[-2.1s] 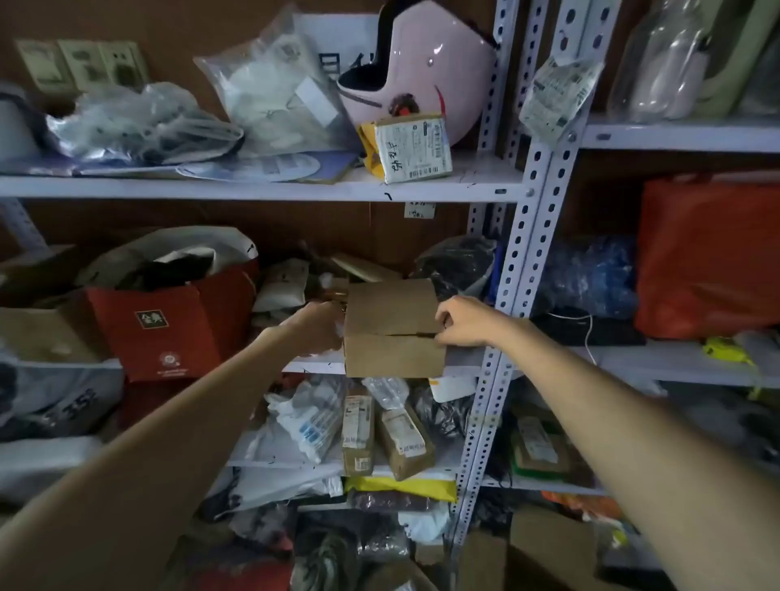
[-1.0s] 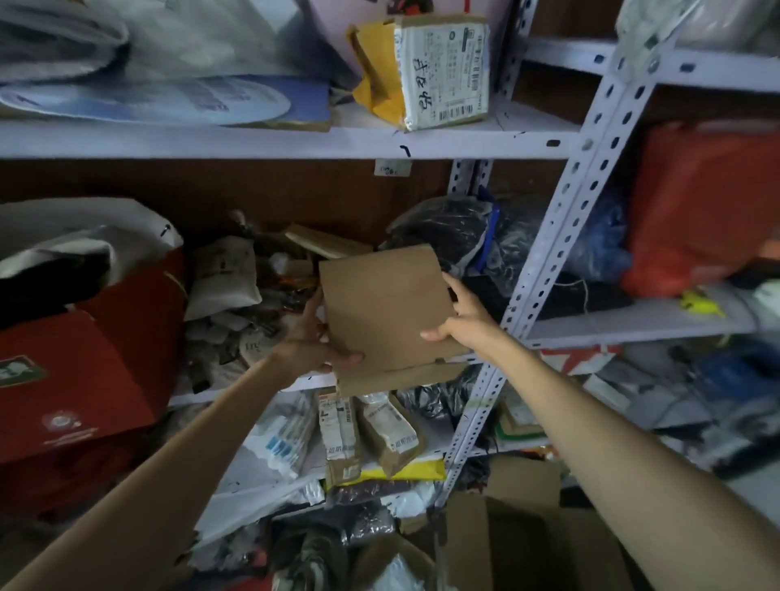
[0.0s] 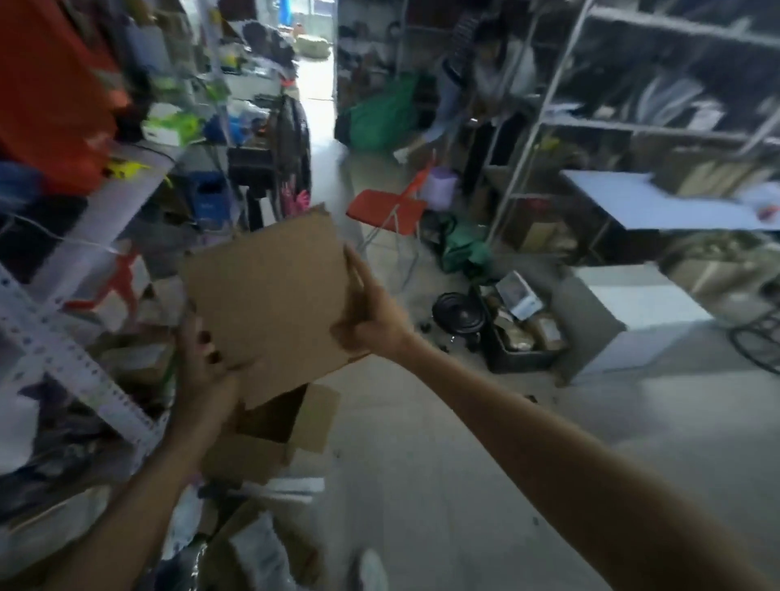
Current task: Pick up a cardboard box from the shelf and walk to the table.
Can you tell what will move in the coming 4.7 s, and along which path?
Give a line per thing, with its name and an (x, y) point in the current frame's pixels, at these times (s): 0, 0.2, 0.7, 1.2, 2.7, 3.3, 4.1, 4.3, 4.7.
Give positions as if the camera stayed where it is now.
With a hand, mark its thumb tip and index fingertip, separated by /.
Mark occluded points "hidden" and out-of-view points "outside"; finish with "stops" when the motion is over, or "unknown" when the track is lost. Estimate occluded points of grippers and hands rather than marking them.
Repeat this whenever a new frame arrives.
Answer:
closed brown cardboard box: (278, 305) (426, 282) (693, 293) outside outside outside outside outside outside
left hand: (256, 365)/(199, 298) (395, 316)/(366, 250) (640, 303)/(632, 248) outside outside outside outside outside outside
right hand: (344, 335)/(349, 250) (470, 326)/(501, 256) (715, 339)/outside outside outside outside outside outside outside

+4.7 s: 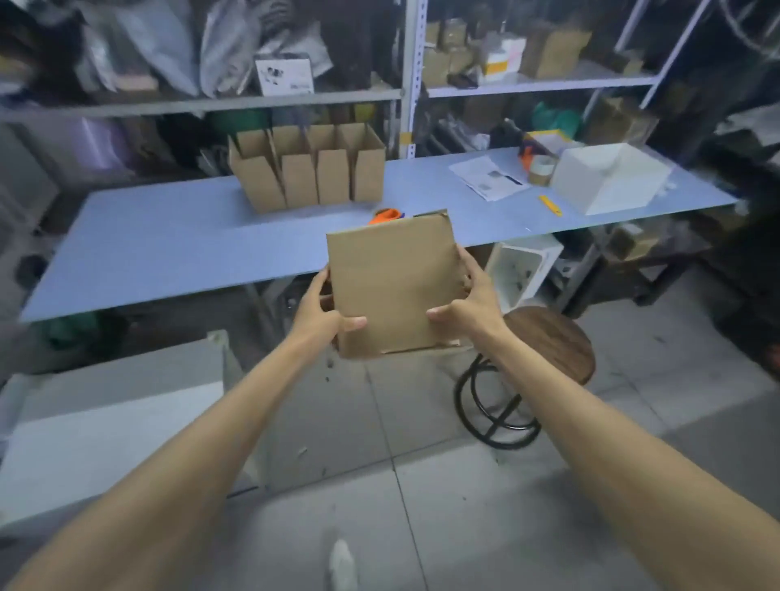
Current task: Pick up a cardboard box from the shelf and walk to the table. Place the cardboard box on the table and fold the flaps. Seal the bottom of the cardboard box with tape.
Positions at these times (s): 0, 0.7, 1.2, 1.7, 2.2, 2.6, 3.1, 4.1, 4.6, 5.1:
closed brown cardboard box: (397, 285) (324, 209) (308, 209) (290, 217) (286, 226) (280, 232) stops
orange and blue tape dispenser: (386, 216) (386, 216) (386, 216) (386, 216) (386, 216) (386, 216) (386, 216) (384, 221) (381, 227) (354, 210)
left hand: (365, 323)/(337, 265) (302, 224)/(276, 196) (295, 212)/(267, 198) (285, 220)/(242, 208) (301, 199)/(295, 189) (306, 197)/(294, 194) (305, 202)/(297, 190) (313, 206)/(298, 197) (335, 209)/(331, 198) (330, 198)/(332, 197)
right hand: (428, 315)/(452, 247) (343, 216)/(355, 176) (331, 199)/(327, 173) (309, 199)/(298, 181) (304, 197)/(316, 187) (306, 208)/(313, 211) (308, 203)/(311, 202) (386, 218)/(382, 211) (393, 225)/(386, 218) (361, 204)/(353, 193)

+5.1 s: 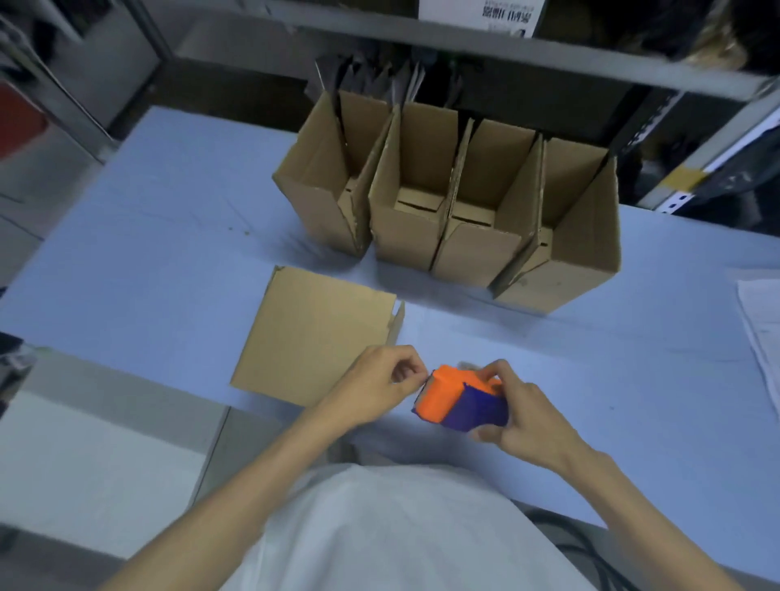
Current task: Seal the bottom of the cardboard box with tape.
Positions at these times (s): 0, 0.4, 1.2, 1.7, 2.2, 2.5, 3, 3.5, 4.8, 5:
orange and blue tape dispenser: (463, 397) (438, 383) (451, 383) (444, 380) (430, 382) (409, 375) (458, 368) (446, 360) (458, 368) (459, 360)
left hand: (420, 375)/(423, 380) (390, 356)/(388, 363) (358, 348)/(361, 353) (359, 352)/(343, 330) (361, 355)/(332, 336) (362, 353)/(337, 335) (367, 373)/(384, 368) (401, 326)/(415, 335) (355, 336)/(349, 338) (366, 334)/(361, 334)
right hand: (474, 434)/(475, 383) (440, 420)/(448, 375) (444, 414)/(454, 363) (438, 409)/(446, 356) (425, 408)/(433, 367) (412, 397)/(424, 375) (455, 395)/(471, 369) (430, 400)/(444, 328) (453, 401)/(456, 348) (453, 391)/(460, 340)

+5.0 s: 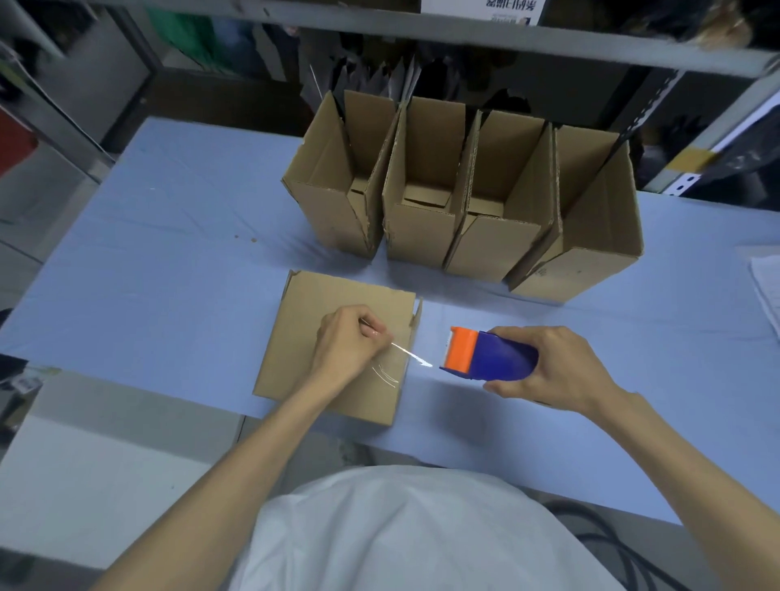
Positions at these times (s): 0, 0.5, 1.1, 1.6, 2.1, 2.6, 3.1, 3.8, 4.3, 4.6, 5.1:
closed brown cardboard box: (336, 346) (337, 345) (340, 344) (341, 345) (357, 334) (377, 339) (379, 348) (376, 343) (380, 338) (378, 340) (375, 344)
orange and blue tape dispenser: (490, 355) (481, 353) (446, 353) (491, 323) (497, 340) (508, 348) stops
left hand: (391, 334)/(385, 334) (395, 339)/(386, 334) (397, 341)/(406, 333) (402, 345)/(425, 337) (416, 278)/(405, 272) (376, 312)/(330, 295) (363, 304)/(324, 304) (367, 308)/(367, 312) (367, 331)/(372, 292) (354, 306)/(373, 286) (373, 293)/(367, 304)
right hand: (486, 386)/(487, 334) (478, 382)/(480, 337) (451, 376)/(461, 354) (490, 343)/(489, 298) (467, 359)/(482, 321) (376, 332)/(444, 263) (381, 309)/(428, 277) (373, 313)/(381, 310) (386, 336)/(384, 291) (379, 330)/(392, 295) (383, 304)/(401, 310)

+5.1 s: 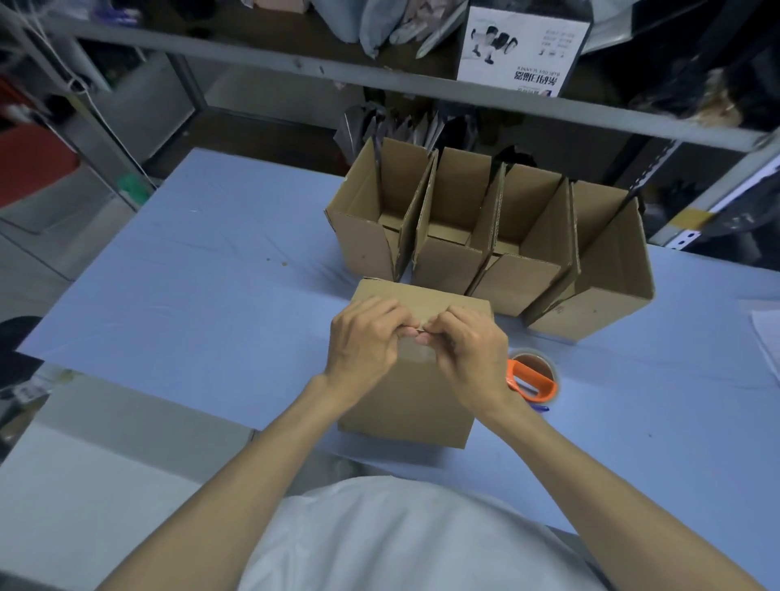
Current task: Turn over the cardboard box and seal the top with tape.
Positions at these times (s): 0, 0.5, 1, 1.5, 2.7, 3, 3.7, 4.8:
closed brown cardboard box: (412, 363) (413, 344) (408, 352) (422, 343) (378, 369) (372, 359) (366, 349) (366, 349)
orange and blue tape dispenser: (530, 379) (530, 379) (530, 379) (530, 379) (530, 379) (516, 372) (504, 364) (519, 388)
left hand: (412, 316)/(404, 326) (372, 322)/(376, 307) (349, 321)/(333, 288) (406, 320)/(375, 316) (436, 324)/(441, 305) (438, 392)/(419, 320) (455, 343)/(463, 344) (402, 359)/(401, 366)
right hand: (421, 326)/(436, 333) (482, 280)/(475, 278) (440, 339)/(433, 304) (447, 296)/(436, 289) (459, 357)/(470, 364) (502, 395)/(515, 374) (501, 405)/(511, 371) (516, 431)/(523, 395)

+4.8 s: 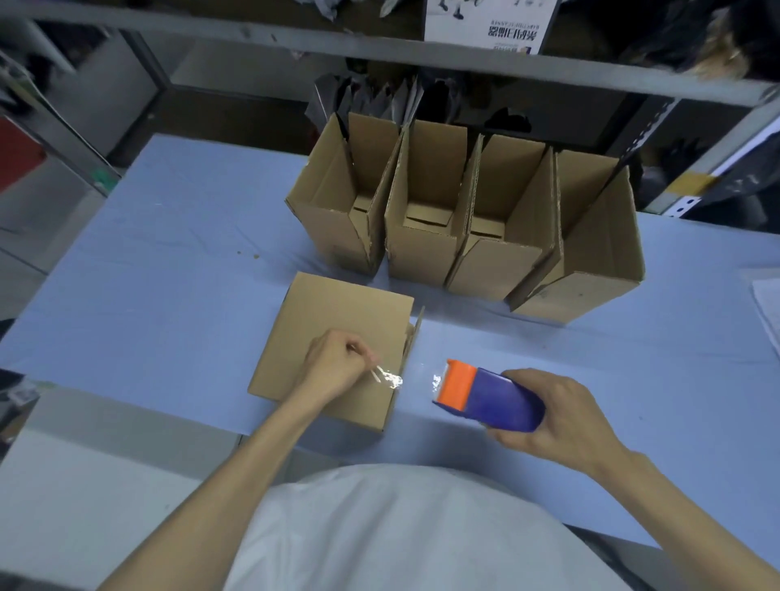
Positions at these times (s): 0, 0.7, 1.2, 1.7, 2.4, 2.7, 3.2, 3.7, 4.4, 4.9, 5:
orange and blue tape dispenser: (489, 395) (477, 396) (480, 397) (468, 396) (471, 382) (482, 393) (458, 399) (461, 412) (487, 388) (473, 370) (473, 369)
left hand: (374, 359)/(371, 367) (374, 364)/(361, 338) (368, 366)/(355, 368) (376, 367)/(348, 356) (392, 386)/(408, 382) (418, 341)/(435, 359) (410, 366)/(413, 372) (407, 377)/(402, 378) (386, 344)/(372, 344) stops
right hand: (491, 434)/(501, 394) (468, 421)/(486, 390) (472, 422)/(490, 389) (462, 418)/(481, 391) (453, 396)/(486, 377) (468, 421)/(482, 370) (453, 445)/(463, 370) (458, 455)/(469, 394) (479, 422)/(498, 381) (467, 401)/(484, 360) (466, 400)/(485, 360)

